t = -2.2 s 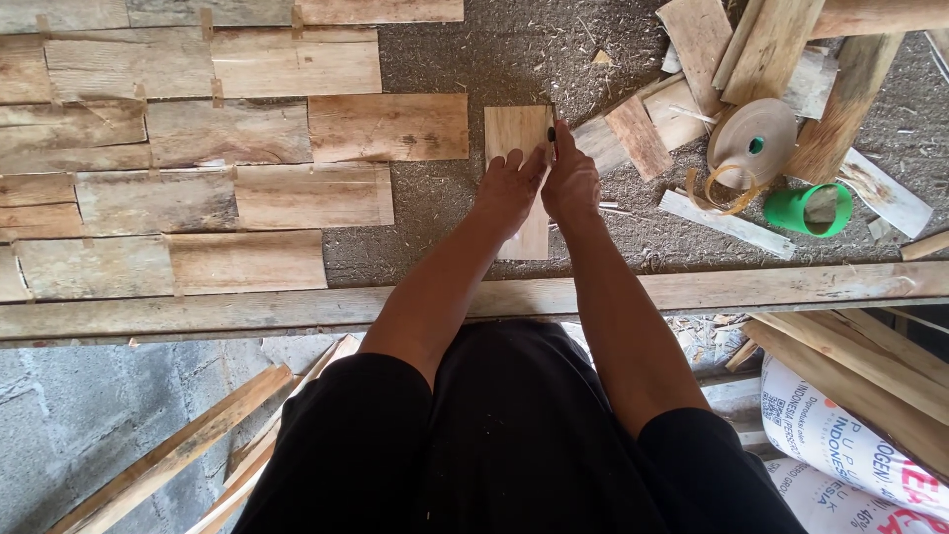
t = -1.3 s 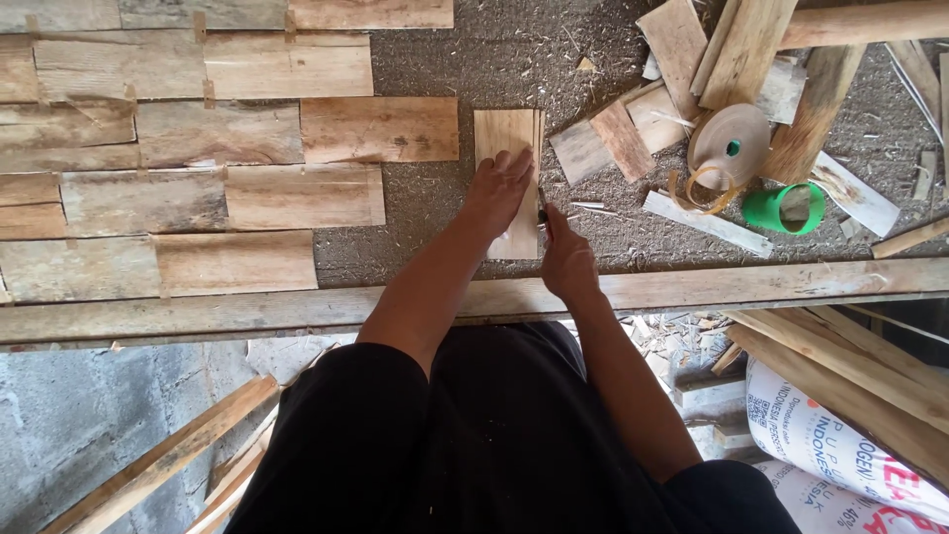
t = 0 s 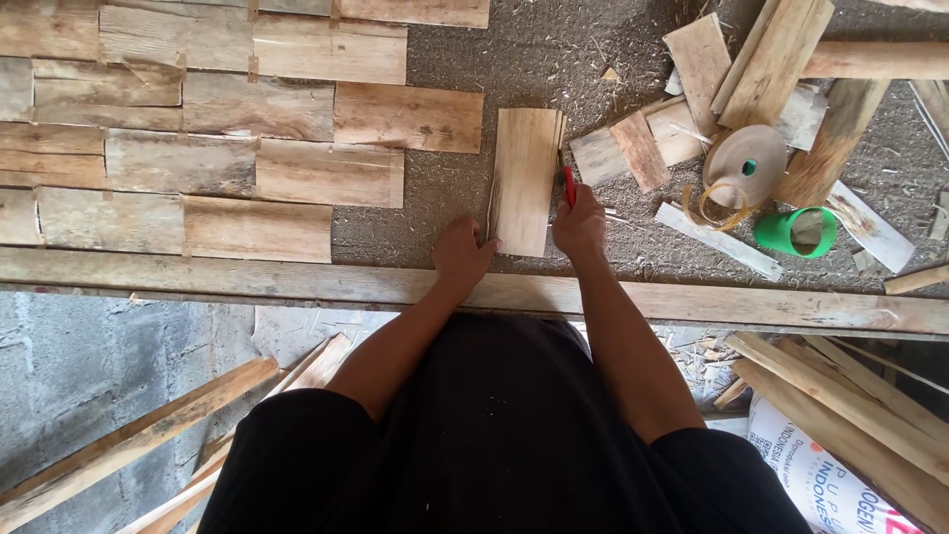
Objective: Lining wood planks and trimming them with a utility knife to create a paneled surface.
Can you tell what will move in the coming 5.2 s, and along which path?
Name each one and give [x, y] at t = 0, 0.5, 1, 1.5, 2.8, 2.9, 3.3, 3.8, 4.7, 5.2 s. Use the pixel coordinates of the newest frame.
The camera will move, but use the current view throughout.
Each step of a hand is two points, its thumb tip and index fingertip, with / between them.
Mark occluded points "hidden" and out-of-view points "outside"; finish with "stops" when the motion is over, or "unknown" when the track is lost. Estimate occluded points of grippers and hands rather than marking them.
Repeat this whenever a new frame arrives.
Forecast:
red utility knife: [568, 184] [573, 180] [544, 195] [572, 193] [578, 190] [580, 191] [566, 179] [545, 137] [543, 130] [545, 145]
pale rectangular wood plank: [526, 181] [525, 182] [522, 177] [551, 175] [514, 167] stops
short thin wood sliver: [562, 131] [586, 124] stops
left hand: [497, 243]/[475, 238] [487, 234]/[473, 231] [482, 231]/[485, 226] [534, 242]/[544, 223] [521, 224]/[529, 178] [525, 224]/[538, 170] stops
right hand: [566, 202]/[573, 193] [564, 197]/[572, 190] [539, 213]/[545, 199] [552, 207]/[567, 205] [567, 203]/[571, 198] [568, 204]/[573, 198] [566, 195]/[580, 158] [544, 160]/[553, 120] [546, 168]/[551, 120] [549, 173]/[550, 134]

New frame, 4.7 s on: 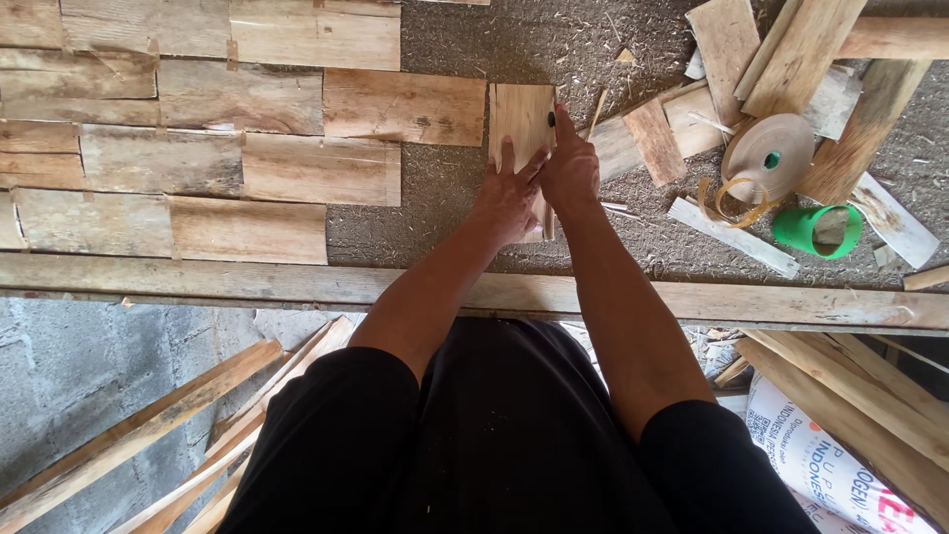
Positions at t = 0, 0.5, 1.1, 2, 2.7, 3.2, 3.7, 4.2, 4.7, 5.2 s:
red utility knife: [553, 122] [555, 138] [552, 161] [559, 215] [552, 242] [556, 284] [588, 237] [579, 185] [648, 208] [576, 221]
long thin wood sliver: hidden hidden [561, 165] [561, 165] [561, 165] [561, 165] [561, 165] [562, 181] [668, 162] [677, 203]
left hand: [533, 224]/[549, 164] [534, 225]/[550, 161] [535, 227]/[549, 161] [542, 236]/[551, 163] [530, 229]/[563, 166] [539, 231]/[564, 167] [539, 236]/[550, 165] [538, 238]/[550, 195] [535, 234]/[553, 194] [530, 234]/[555, 205]
right hand: [557, 164]/[563, 110] [560, 168]/[561, 126] [559, 199]/[566, 149] [569, 243]/[569, 200] [560, 273]/[562, 229] [562, 309]/[564, 266] [583, 275]/[585, 234] [565, 223]/[577, 181] [647, 221]/[664, 189] [577, 239]/[582, 202]

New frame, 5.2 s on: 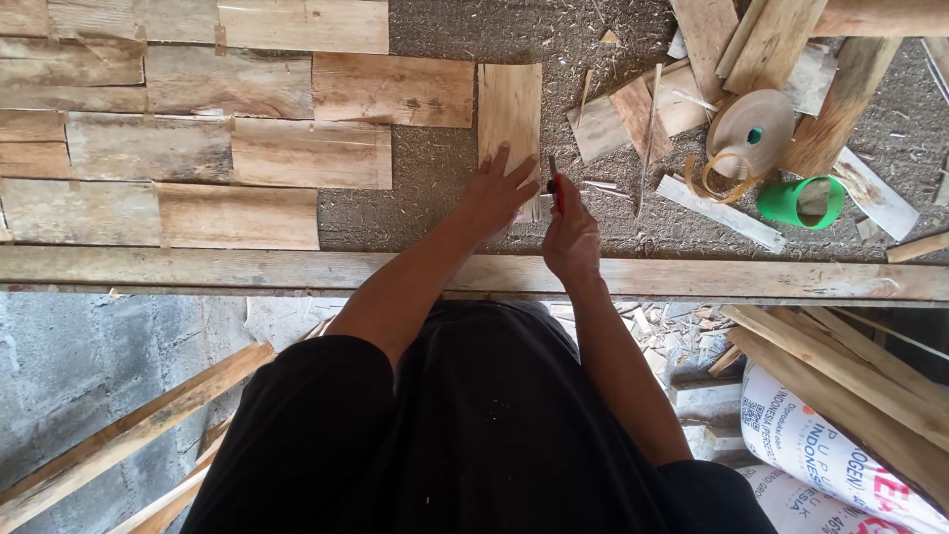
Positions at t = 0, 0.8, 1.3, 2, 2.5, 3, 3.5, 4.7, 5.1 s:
red utility knife: [558, 191] [537, 194] [533, 215] [534, 252] [617, 207] [644, 197] [642, 178] stops
pale rectangular wood plank: [509, 142] [509, 148] [507, 151] [505, 146] [507, 146] [515, 140] [530, 132] [428, 185] [433, 178]
left hand: [515, 213]/[538, 183] [507, 216]/[522, 181] [507, 219]/[527, 178] [507, 215]/[530, 174] [509, 210]/[529, 170] [473, 209]/[470, 201] [504, 203]/[502, 192] [449, 192]/[452, 189] [456, 201]/[458, 189]
right hand: [560, 210]/[563, 173] [541, 222]/[549, 181] [539, 247]/[545, 202] [539, 289]/[543, 244] [612, 243]/[624, 198] [606, 197]/[618, 165] [560, 167]/[561, 163] [506, 201]/[516, 200] [501, 208]/[503, 213]

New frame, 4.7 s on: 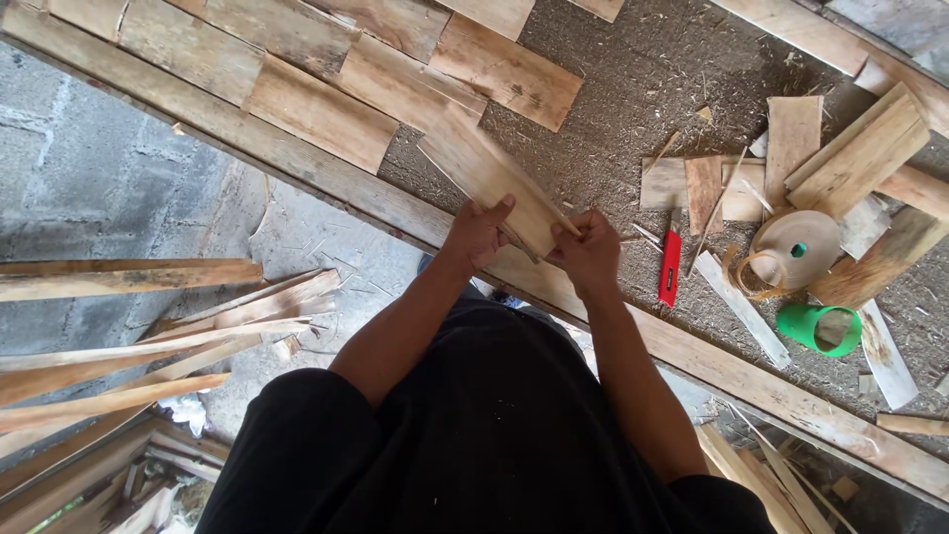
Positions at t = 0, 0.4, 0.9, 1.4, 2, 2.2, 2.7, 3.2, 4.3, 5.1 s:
pale rectangular wood plank: [497, 181] [504, 177] [480, 183] [475, 189] [449, 170] [449, 173] [451, 173] stops
left hand: [509, 197]/[511, 197] [512, 206]/[516, 199] [495, 210]/[497, 200] [452, 196]/[453, 193] [416, 216]/[408, 190] [421, 218]/[414, 186] [427, 220]/[419, 186] [429, 222]/[420, 185] [427, 214]/[428, 184] [432, 201]/[434, 187]
right hand: [556, 224]/[564, 227] [550, 227]/[548, 233] [528, 229]/[538, 217] [525, 218]/[535, 204] [507, 191]/[517, 174] [506, 191]/[515, 177] [504, 192]/[517, 175] [522, 176]/[523, 174] [515, 220]/[529, 216] [505, 216]/[479, 174]

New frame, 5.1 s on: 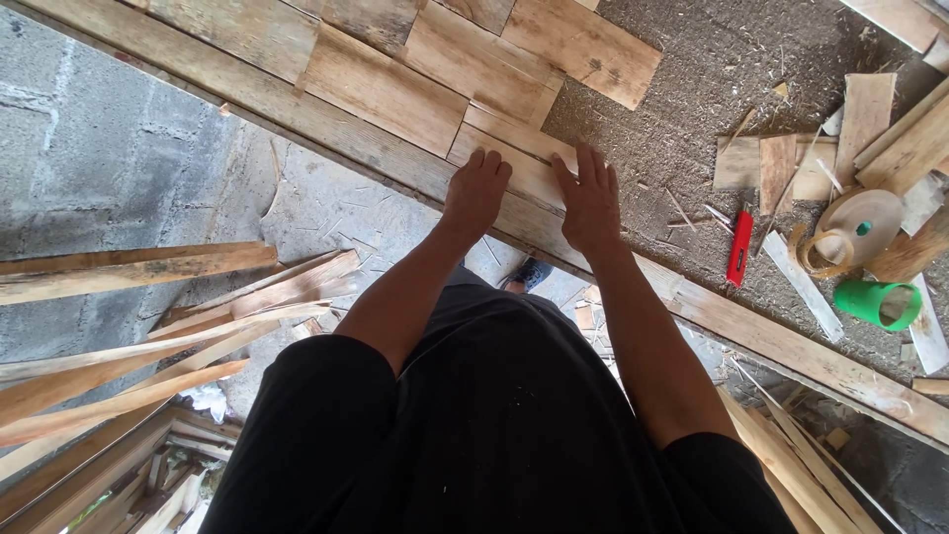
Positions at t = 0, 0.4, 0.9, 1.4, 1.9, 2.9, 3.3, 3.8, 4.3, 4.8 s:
left hand: [498, 185]/[502, 171] [498, 182]/[503, 153] [495, 184]/[503, 155] [495, 178]/[500, 148] [513, 187]/[514, 146] [520, 183]/[520, 144] stops
right hand: [579, 202]/[555, 158] [575, 202]/[549, 153] [575, 203]/[545, 157] [572, 202]/[545, 158] [570, 190]/[575, 151] [582, 208]/[588, 213] [551, 194]/[570, 156] [546, 187]/[571, 152] [543, 192]/[563, 155] [521, 199]/[541, 157]

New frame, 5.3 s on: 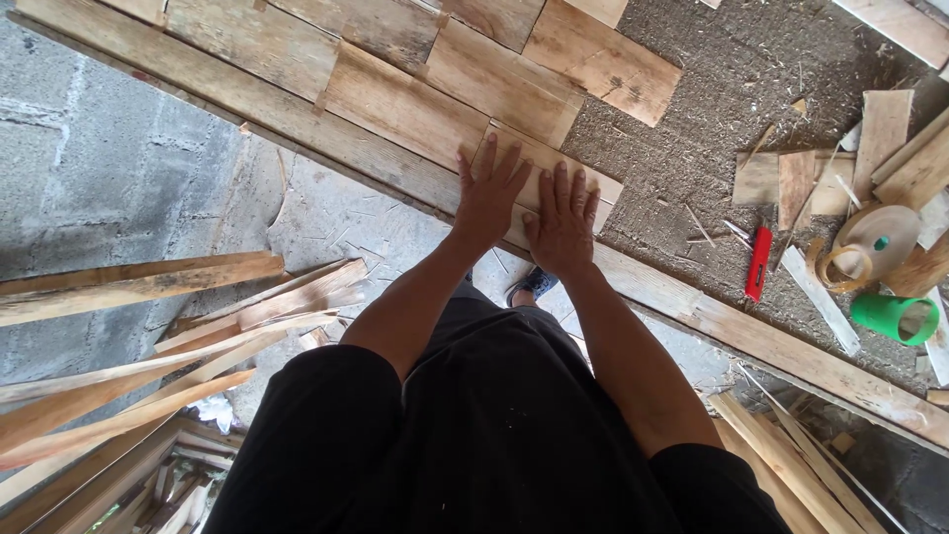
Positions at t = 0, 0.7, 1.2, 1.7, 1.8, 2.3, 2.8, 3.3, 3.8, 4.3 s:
red utility knife: [759, 260] [759, 260] [759, 260] [759, 260] [759, 260] [759, 260] [759, 260] [759, 260] [757, 243] [755, 240]
left hand: [511, 195]/[528, 160] [476, 175]/[483, 142] [513, 184]/[501, 144] [515, 185]/[500, 142] [514, 185]/[499, 142] [514, 188]/[498, 144] [515, 188]/[507, 149] [515, 183]/[507, 145] [513, 182]/[505, 144] [508, 182]/[499, 143]
right hand: [527, 214]/[547, 172] [527, 217]/[548, 176] [526, 216]/[548, 176] [524, 219]/[548, 176] [524, 220]/[548, 177] [524, 224]/[546, 176] [526, 224]/[544, 176] [668, 227]/[705, 200] [731, 260]/[767, 246] [738, 252]/[759, 249]

